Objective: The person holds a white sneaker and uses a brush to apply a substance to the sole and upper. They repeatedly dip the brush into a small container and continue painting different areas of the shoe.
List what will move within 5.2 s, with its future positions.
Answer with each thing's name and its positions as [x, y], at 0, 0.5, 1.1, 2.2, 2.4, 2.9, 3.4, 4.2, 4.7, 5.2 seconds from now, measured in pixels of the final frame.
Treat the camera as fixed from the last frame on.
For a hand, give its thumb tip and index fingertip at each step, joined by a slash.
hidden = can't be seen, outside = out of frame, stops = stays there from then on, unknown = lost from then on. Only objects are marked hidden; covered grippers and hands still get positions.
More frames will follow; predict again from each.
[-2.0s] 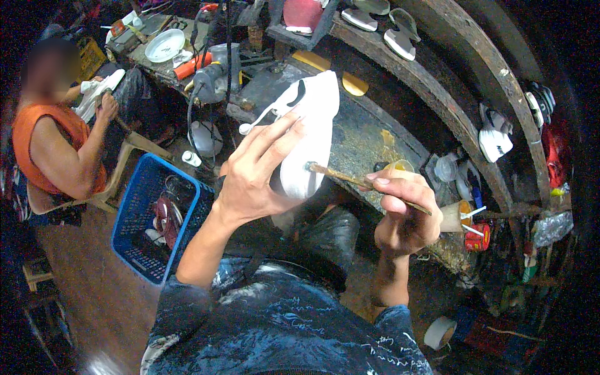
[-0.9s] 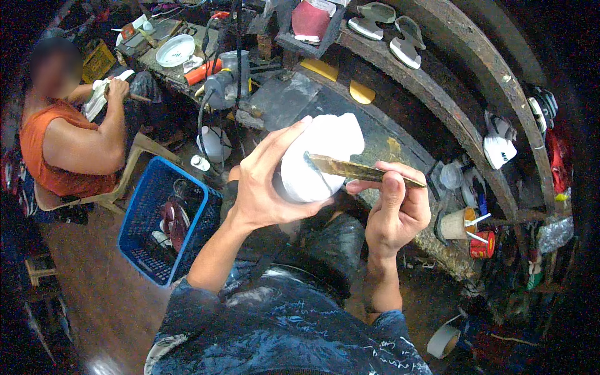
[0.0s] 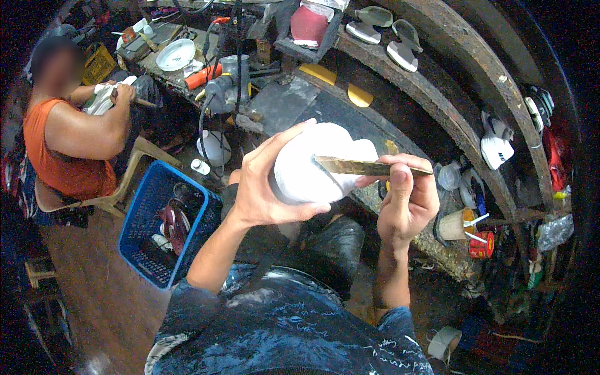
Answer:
white sneaker with black swoosh: [321, 163] [321, 159] [322, 168] [327, 173] [326, 177] [320, 177] [315, 190] [313, 199] [306, 184] [313, 179]
flat wooden glue brush: [370, 168] [371, 177] [374, 163] [374, 186] [383, 162] [366, 179] [359, 191] [346, 186] [416, 188] [418, 176]
left hand: [322, 206]/[309, 124] [324, 198]/[310, 122] [326, 210]/[317, 128] [326, 214]/[324, 134] [320, 213]/[321, 136] [309, 214]/[312, 135] [282, 218]/[306, 144] [268, 214]/[302, 150] [237, 166]/[272, 123] [254, 176]/[278, 148]
right hand: [400, 165]/[390, 157] [403, 166]/[392, 161] [407, 162]/[397, 152] [402, 179]/[390, 170] [410, 159]/[397, 151] [381, 178]/[374, 169] [373, 181]/[371, 177] [364, 196]/[362, 189] [435, 205]/[426, 185] [437, 199]/[423, 178]

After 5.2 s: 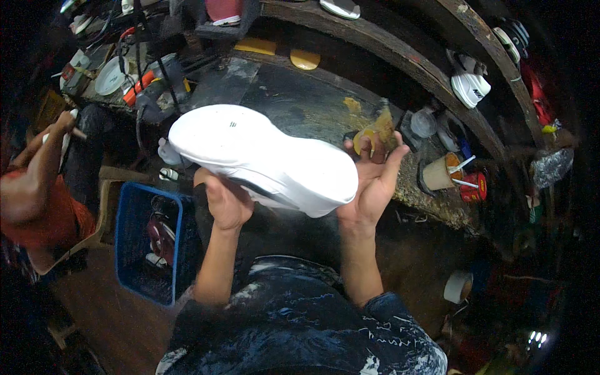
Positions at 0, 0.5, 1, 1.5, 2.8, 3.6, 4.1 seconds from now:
white sneaker with black swoosh: [267, 161] [240, 171] [249, 172] [261, 167] [266, 164] stops
flat wooden glue brush: [383, 131] [389, 132] [394, 146] [361, 159] [343, 116] [347, 133] [347, 144]
left hand: [203, 178]/[225, 139] [193, 169]/[216, 149] [216, 169]/[225, 144] [261, 180]/[233, 126] [277, 199]/[245, 135] [280, 196]/[246, 135] [283, 192]/[251, 130]
right hand: [411, 154]/[390, 133] [399, 128]/[400, 128] [411, 143]/[402, 145] [386, 143]/[373, 145] [371, 110]/[358, 107] [365, 133]/[365, 125] [355, 149]/[362, 140]

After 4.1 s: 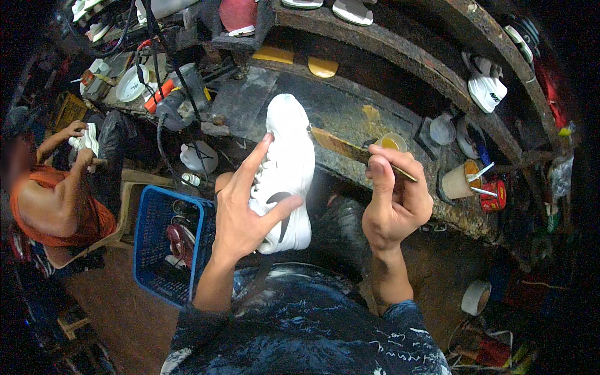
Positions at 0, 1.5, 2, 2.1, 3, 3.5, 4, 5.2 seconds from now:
flat wooden glue brush: [361, 154] [356, 172] [354, 178] [355, 179] [350, 184] [343, 167] [340, 165] [347, 172]
left hand: [299, 200]/[268, 139] [302, 199]/[273, 138] [302, 197]/[274, 137] [302, 197]/[272, 137] [291, 186]/[267, 138] [260, 169]/[267, 137] [271, 171]/[261, 136] [254, 166]/[254, 135]
right hand: [370, 159]/[376, 150] [354, 183]/[368, 171] [354, 189]/[367, 176] [354, 190]/[367, 177] [352, 195]/[361, 181] [343, 177]/[356, 163] [340, 175]/[352, 162] [362, 173]/[359, 166]

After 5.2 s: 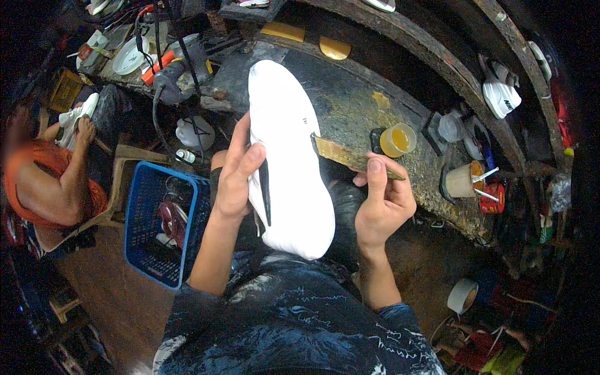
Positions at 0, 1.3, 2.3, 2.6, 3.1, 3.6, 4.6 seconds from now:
flat wooden glue brush: [358, 160] [337, 166] [335, 176] [336, 179] [343, 187] [343, 197] [344, 209]
left hand: [259, 146]/[260, 112] [285, 156]/[253, 109] [272, 151]/[253, 114] [266, 150]/[249, 114] [256, 145]/[251, 115] [250, 145]/[246, 113] [253, 163]/[251, 118]
right hand: [375, 163]/[372, 155] [342, 177]/[349, 163] [344, 194]/[351, 182] [344, 198]/[350, 187] [347, 200]/[356, 182] [349, 207]/[356, 196] [346, 216]/[355, 203]

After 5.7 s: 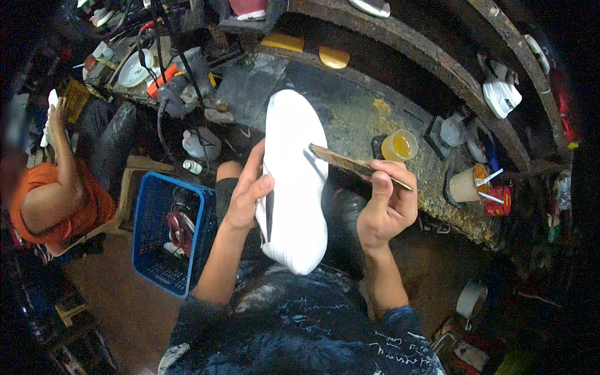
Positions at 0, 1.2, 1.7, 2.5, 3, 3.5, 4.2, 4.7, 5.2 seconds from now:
white sneaker with black swoosh: [293, 183] [281, 193] [273, 191] [272, 191] [271, 186] [269, 171] [287, 191] [283, 192] [273, 194]
flat wooden glue brush: [359, 167] [346, 135] [340, 142] [347, 142] [331, 152] [339, 144] [341, 129] [344, 129] [314, 170]
left hand: [270, 180]/[273, 139] [260, 190]/[271, 147] [267, 193]/[267, 143] [266, 193]/[261, 142] [260, 176]/[256, 136] [278, 185]/[249, 134] [266, 189]/[270, 143] [250, 171]/[274, 147] [245, 167]/[272, 151]
right hand: [373, 172]/[377, 164] [359, 136]/[364, 129] [354, 142]/[358, 134] [361, 134]/[361, 123] [345, 144]/[343, 138] [352, 140]/[356, 133] [350, 131]/[354, 124] [351, 135]/[360, 126] [321, 171]/[325, 165]

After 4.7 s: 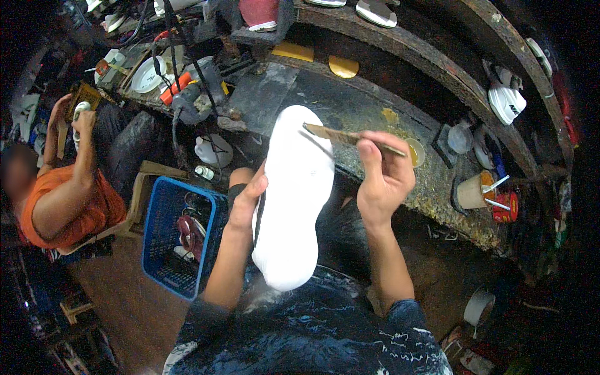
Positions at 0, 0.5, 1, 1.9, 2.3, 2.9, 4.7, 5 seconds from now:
white sneaker with black swoosh: [294, 199] [285, 201] [282, 201] [284, 196] [278, 196] [272, 194] [293, 190] [293, 191]
flat wooden glue brush: [353, 139] [324, 178] [316, 206] [320, 231] [433, 159] [447, 155] [358, 172] [324, 204]
left hand: [262, 178]/[286, 155] [258, 175]/[284, 159] [251, 171]/[280, 161] [251, 169]/[283, 164] [238, 181]/[272, 169] [235, 180]/[266, 165] [256, 171]/[290, 165] [259, 172]/[292, 167]
right hand: [360, 145]/[368, 136] [331, 179]/[335, 174] [331, 212]/[331, 208] [327, 230]/[328, 226] [443, 159]/[446, 155] [457, 153]/[456, 152] [361, 180]/[364, 174] [339, 194]/[338, 191]

